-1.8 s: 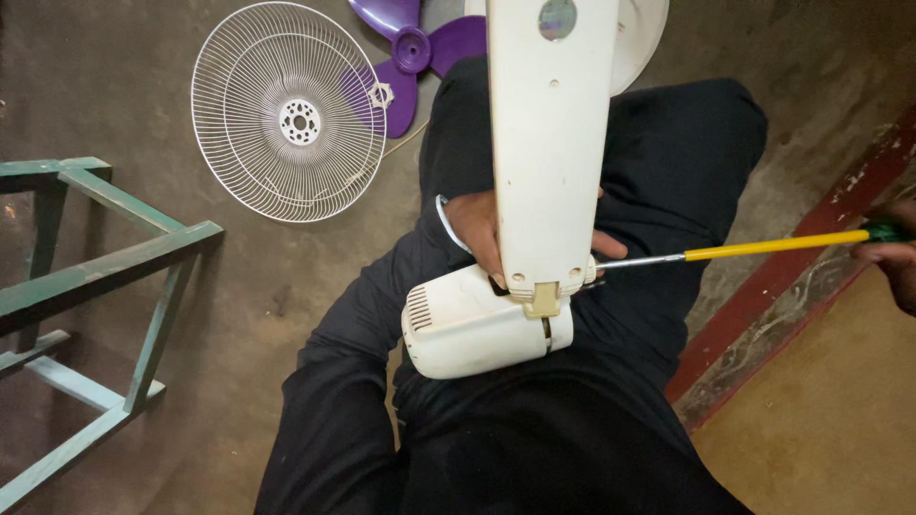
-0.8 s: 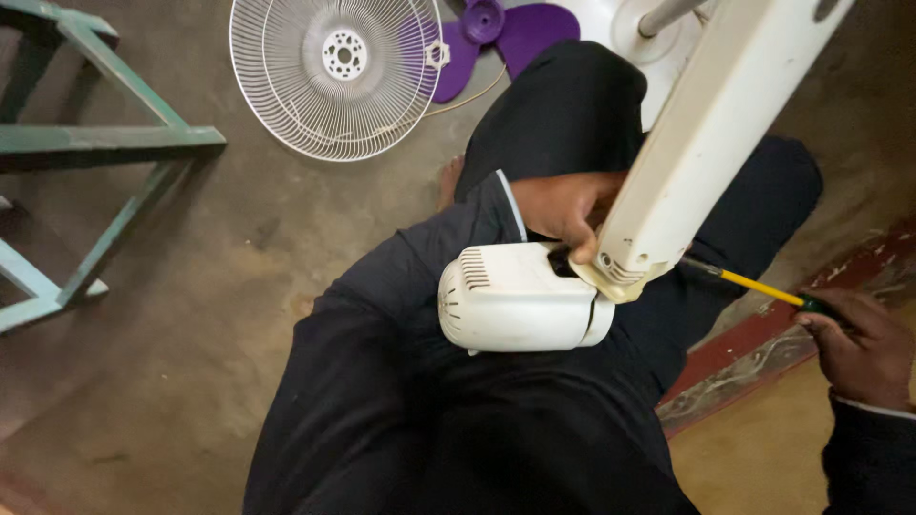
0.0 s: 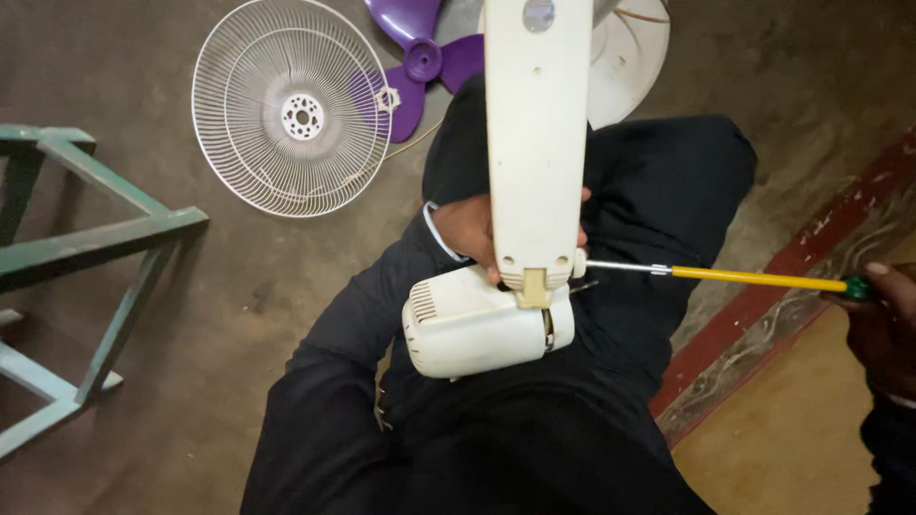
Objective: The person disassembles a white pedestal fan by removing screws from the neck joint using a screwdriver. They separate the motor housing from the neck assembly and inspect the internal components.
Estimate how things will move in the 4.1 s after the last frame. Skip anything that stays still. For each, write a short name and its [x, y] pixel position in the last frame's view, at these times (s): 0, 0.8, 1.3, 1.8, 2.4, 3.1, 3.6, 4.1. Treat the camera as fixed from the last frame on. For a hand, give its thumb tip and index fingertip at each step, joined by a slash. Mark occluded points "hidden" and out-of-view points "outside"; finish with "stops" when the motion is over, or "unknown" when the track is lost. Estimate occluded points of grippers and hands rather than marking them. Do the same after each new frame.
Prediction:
white fan motor and neck assembly: [535, 215] [541, 223] [546, 223] [566, 231] [562, 226] [546, 214] [548, 216] [541, 218]
yellow screwdriver with green handle: [744, 278] [732, 312] [736, 310] [742, 315] [738, 314] [728, 308] [731, 306] [707, 313]
left hand: [489, 286]/[580, 197] [538, 265]/[588, 220] [500, 290]/[594, 221] [514, 288]/[579, 248] [524, 289]/[586, 238] [501, 279]/[587, 214] [498, 281]/[591, 217] [531, 264]/[588, 217]
right hand: [857, 300]/[862, 278] [837, 313]/[817, 324] [816, 332]/[827, 306] [834, 318]/[829, 327] [817, 342]/[819, 324] [809, 344]/[817, 322] [814, 335]/[820, 311] [790, 353]/[785, 332]

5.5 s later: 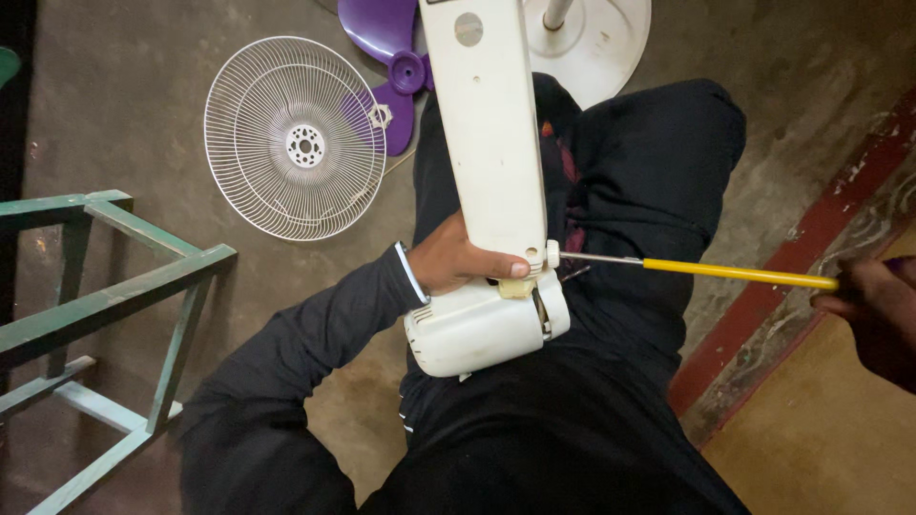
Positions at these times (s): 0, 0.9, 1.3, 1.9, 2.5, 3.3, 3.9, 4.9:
white fan motor and neck assembly: [504, 219] [500, 215] [495, 216] [503, 231] [490, 227] [495, 209] [512, 188] [530, 193]
yellow screwdriver with green handle: [724, 272] [717, 270] [725, 280] [729, 286] [703, 298] hidden hidden hidden
left hand: [518, 268]/[536, 226] [524, 270]/[539, 225] [510, 279]/[531, 230] [513, 286]/[542, 236] [510, 285]/[536, 230] [505, 258]/[526, 212] [505, 225]/[528, 199] [526, 218]/[531, 215]
right hand: [847, 291]/[839, 271] [807, 293]/[815, 297] [836, 293]/[835, 292] [858, 264]/[849, 288] [788, 338]/[789, 311] [703, 206]/[700, 194] [738, 176]/[738, 179] [545, 253]/[561, 177]

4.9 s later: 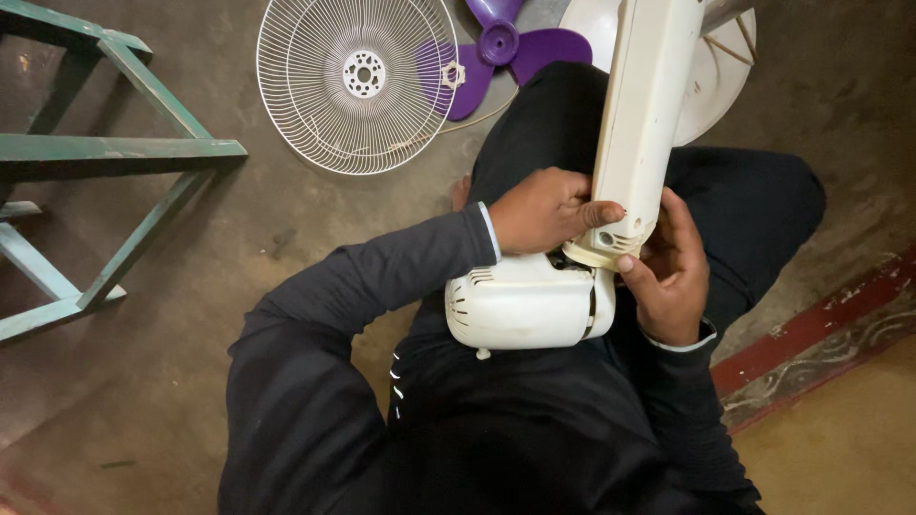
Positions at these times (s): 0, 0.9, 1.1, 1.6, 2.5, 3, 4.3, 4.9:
white fan motor and neck assembly: [624, 193] [605, 174] [593, 167] [532, 116] [526, 209] [523, 202] [533, 170] [530, 189]
left hand: [620, 214]/[604, 215] [613, 204]/[609, 188] [594, 188]/[599, 176] [527, 131]/[548, 137] [527, 236]/[560, 197] [519, 230]/[567, 194] [516, 167]/[567, 179] [524, 202]/[572, 181]
right hand: [622, 254]/[659, 188] [619, 280]/[661, 199] [622, 310]/[666, 236] [588, 304]/[595, 238] [705, 283]/[680, 247] [690, 289]/[675, 254] [670, 283]/[676, 244] [686, 282]/[673, 241]

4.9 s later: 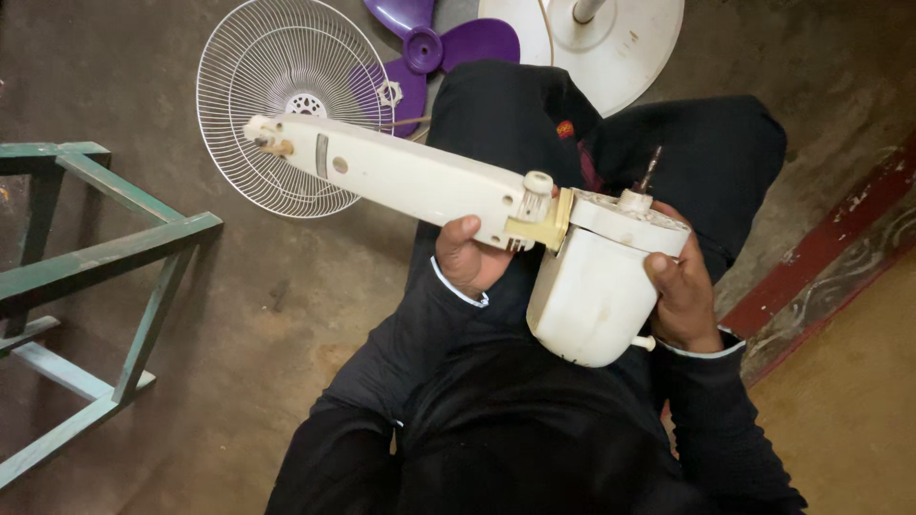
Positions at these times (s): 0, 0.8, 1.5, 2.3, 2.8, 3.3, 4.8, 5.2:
white fan motor and neck assembly: [479, 197] [484, 203] [474, 192] [490, 213] [535, 230] [555, 242] [568, 279] [575, 285]
left hand: [473, 217]/[519, 178] [469, 235]/[515, 185] [446, 207]/[508, 175] [466, 242]/[516, 195] [541, 268]/[572, 210] [570, 292]/[588, 264] [574, 306]/[610, 260] [602, 289]/[625, 261]
right hand: [657, 256]/[644, 207] [677, 252]/[647, 217] [642, 275]/[648, 215] [680, 276]/[646, 214] [767, 287]/[745, 224] [753, 298]/[749, 237] [740, 326]/[765, 247] [748, 344]/[778, 263]

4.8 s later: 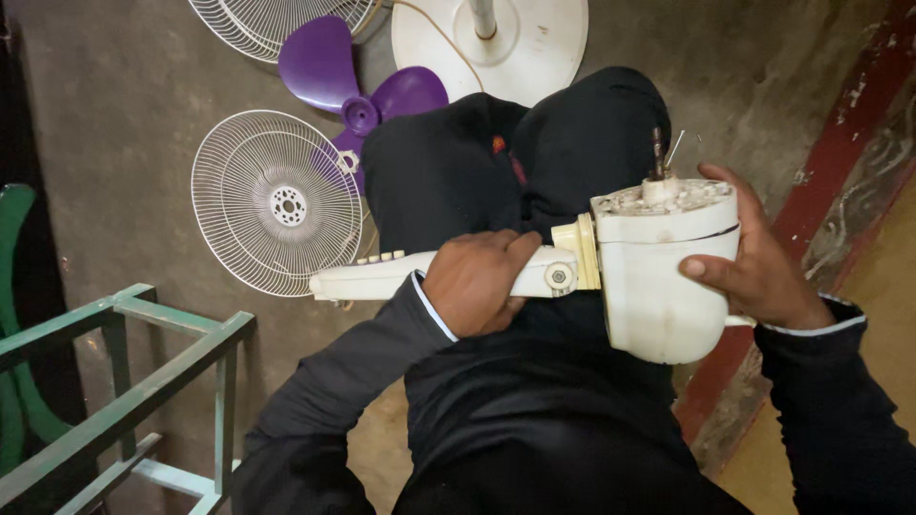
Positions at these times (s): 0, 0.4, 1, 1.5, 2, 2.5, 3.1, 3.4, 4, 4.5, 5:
white fan motor and neck assembly: [508, 272] [516, 275] [527, 231] [529, 243] [517, 245] [527, 261] [528, 258] [530, 258] stops
left hand: [518, 295]/[533, 243] [534, 272]/[544, 240] [550, 241]/[571, 213] [537, 302]/[558, 214] [542, 279]/[550, 207] [565, 286]/[546, 234] [539, 251]/[541, 211] [539, 249]/[540, 209] [545, 250]/[544, 212] [545, 255]/[551, 221] [538, 290]/[560, 242]
right hand: [687, 265]/[713, 170] [701, 280]/[734, 181] [696, 329]/[810, 219] [798, 259]/[846, 220] [694, 333]/[824, 252] [700, 340]/[808, 219] [718, 343]/[828, 297] [698, 302]/[797, 287] [707, 288]/[810, 290] [696, 297]/[820, 286] [694, 302]/[817, 279]

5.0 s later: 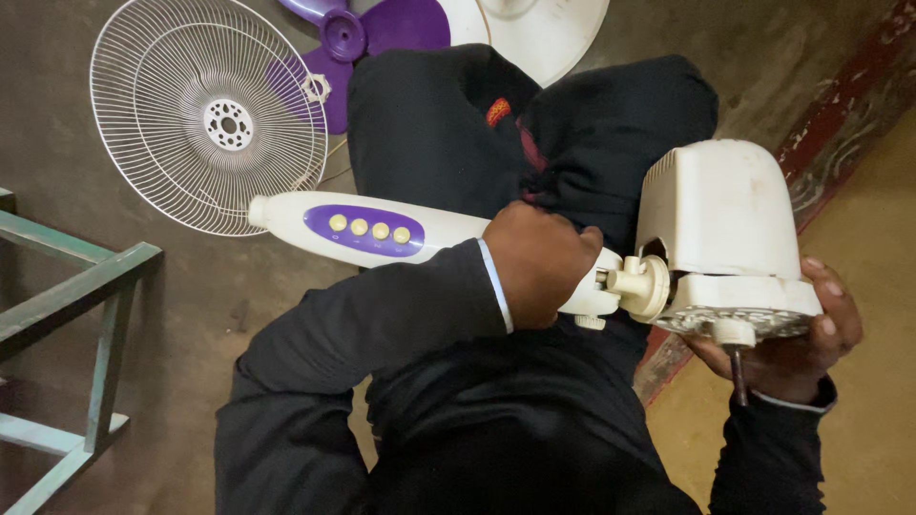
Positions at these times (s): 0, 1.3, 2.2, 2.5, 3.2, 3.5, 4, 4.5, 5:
white fan motor and neck assembly: [544, 265] [568, 248] [556, 329] [532, 297] [549, 297] [547, 295] [546, 299] [545, 291] [524, 281]
left hand: [547, 295]/[577, 250] [606, 243]/[636, 200] [569, 383]/[591, 323] [569, 322]/[582, 254] [600, 322]/[578, 199] [601, 319]/[601, 188] [596, 323]/[603, 190] [589, 317]/[605, 196] [567, 309]/[597, 188]
right hand: [679, 322]/[826, 322] [738, 367]/[896, 276] [788, 356]/[786, 212] [690, 226]/[701, 167] [634, 302]/[710, 214] [634, 303]/[705, 209] [618, 298]/[698, 222] [629, 295]/[725, 216] [638, 322]/[741, 243]

